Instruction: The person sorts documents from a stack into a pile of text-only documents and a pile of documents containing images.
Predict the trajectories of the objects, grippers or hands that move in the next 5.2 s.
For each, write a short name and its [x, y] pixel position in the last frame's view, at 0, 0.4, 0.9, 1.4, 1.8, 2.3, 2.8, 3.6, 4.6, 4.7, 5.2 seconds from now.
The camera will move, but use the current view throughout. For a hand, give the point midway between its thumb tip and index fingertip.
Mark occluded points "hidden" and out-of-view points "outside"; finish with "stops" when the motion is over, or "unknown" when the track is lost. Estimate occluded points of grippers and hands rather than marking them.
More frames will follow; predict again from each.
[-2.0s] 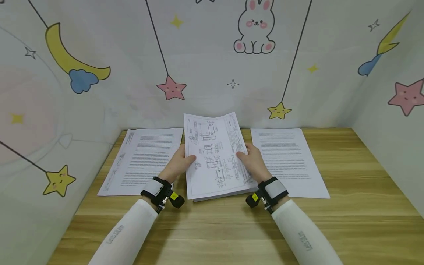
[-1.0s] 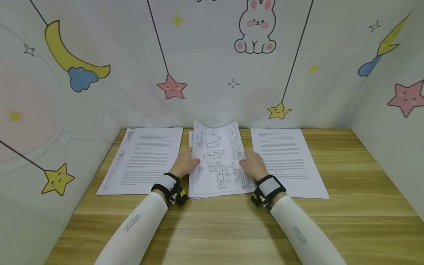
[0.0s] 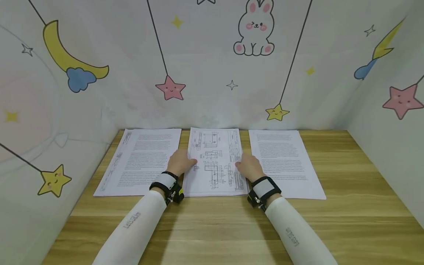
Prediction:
text-only sheet: [143, 161] [143, 161] [143, 161] [143, 161] [143, 161] [143, 161] [143, 161] [147, 159] [149, 157] [151, 155] [153, 148]
left hand: [191, 159] [190, 160] [185, 153] [162, 149] [138, 152] [126, 166] [129, 165] [129, 167] [121, 154] [122, 153] [123, 150]
right hand: [234, 161] [232, 160] [229, 156] [219, 152] [213, 154] [209, 157] [208, 160] [207, 161] [208, 163] [208, 162] [211, 153]

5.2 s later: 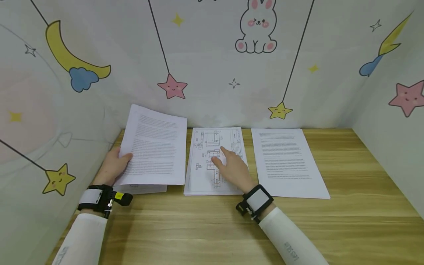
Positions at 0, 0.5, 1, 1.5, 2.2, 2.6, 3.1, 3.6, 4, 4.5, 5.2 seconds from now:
text-only sheet: [155, 147] [180, 146] [204, 145] [212, 147] [228, 149] [243, 148] [261, 152] [273, 154] [281, 156] [285, 158] [285, 161]
left hand: [125, 149] [153, 146] [176, 145] [185, 147] [200, 149] [215, 150] [233, 154] [245, 158] [254, 162] [257, 165] [258, 165]
right hand: [213, 152] [226, 137] [225, 140] [230, 146] [247, 147] [261, 147] [279, 148] [291, 149] [298, 152] [303, 153] [301, 157]

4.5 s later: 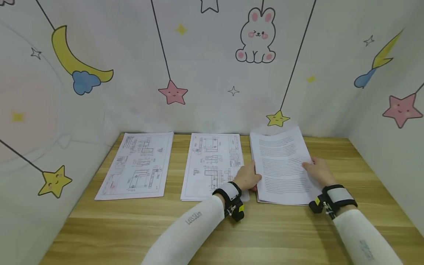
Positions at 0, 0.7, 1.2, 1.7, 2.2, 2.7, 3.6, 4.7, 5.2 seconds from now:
left hand: [255, 171] [256, 171] [257, 173] [240, 163] [205, 152] [168, 153] unknown
right hand: [300, 160] [299, 164] [296, 168] [273, 158] [253, 154] [242, 154] [230, 157] [229, 159] unknown

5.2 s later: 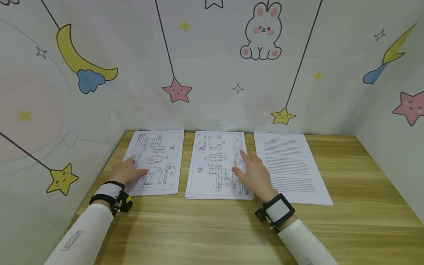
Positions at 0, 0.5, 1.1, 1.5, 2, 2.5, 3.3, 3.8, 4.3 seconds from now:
technical drawing sheet with red stamp: [151, 161] [151, 161] [151, 161] [152, 161] [153, 158] [155, 147] [200, 145] [216, 148] [221, 154]
left hand: [138, 165] [138, 166] [139, 167] [135, 166] [130, 160] [132, 152] [175, 149] [191, 151] [197, 157]

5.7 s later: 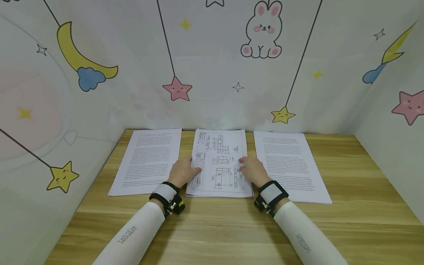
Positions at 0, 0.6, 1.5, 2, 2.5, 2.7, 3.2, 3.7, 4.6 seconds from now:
left hand: [195, 164] [193, 163] [168, 153] [141, 155] [138, 162] [141, 164] [147, 165] [137, 165] [135, 164]
right hand: [235, 163] [236, 166] [233, 158] [223, 161] [216, 165] [216, 166] unknown

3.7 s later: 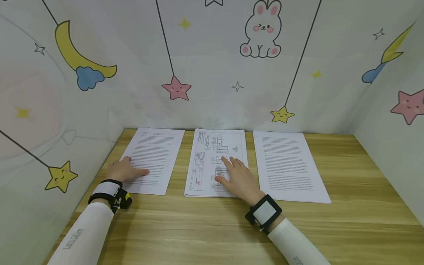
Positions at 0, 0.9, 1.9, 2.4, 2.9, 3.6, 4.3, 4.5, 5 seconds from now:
text-only sheet: [150, 160] [150, 159] [155, 155] [165, 145] [173, 150] [179, 152] [178, 152] [175, 152] [159, 150]
left hand: [136, 164] [134, 164] [129, 157] [137, 150] [147, 153] [134, 139] [146, 146] [150, 149] [137, 142]
right hand: [215, 167] [214, 167] [211, 167] [201, 159] [189, 160] [197, 162] [196, 163] [193, 163] [193, 158]

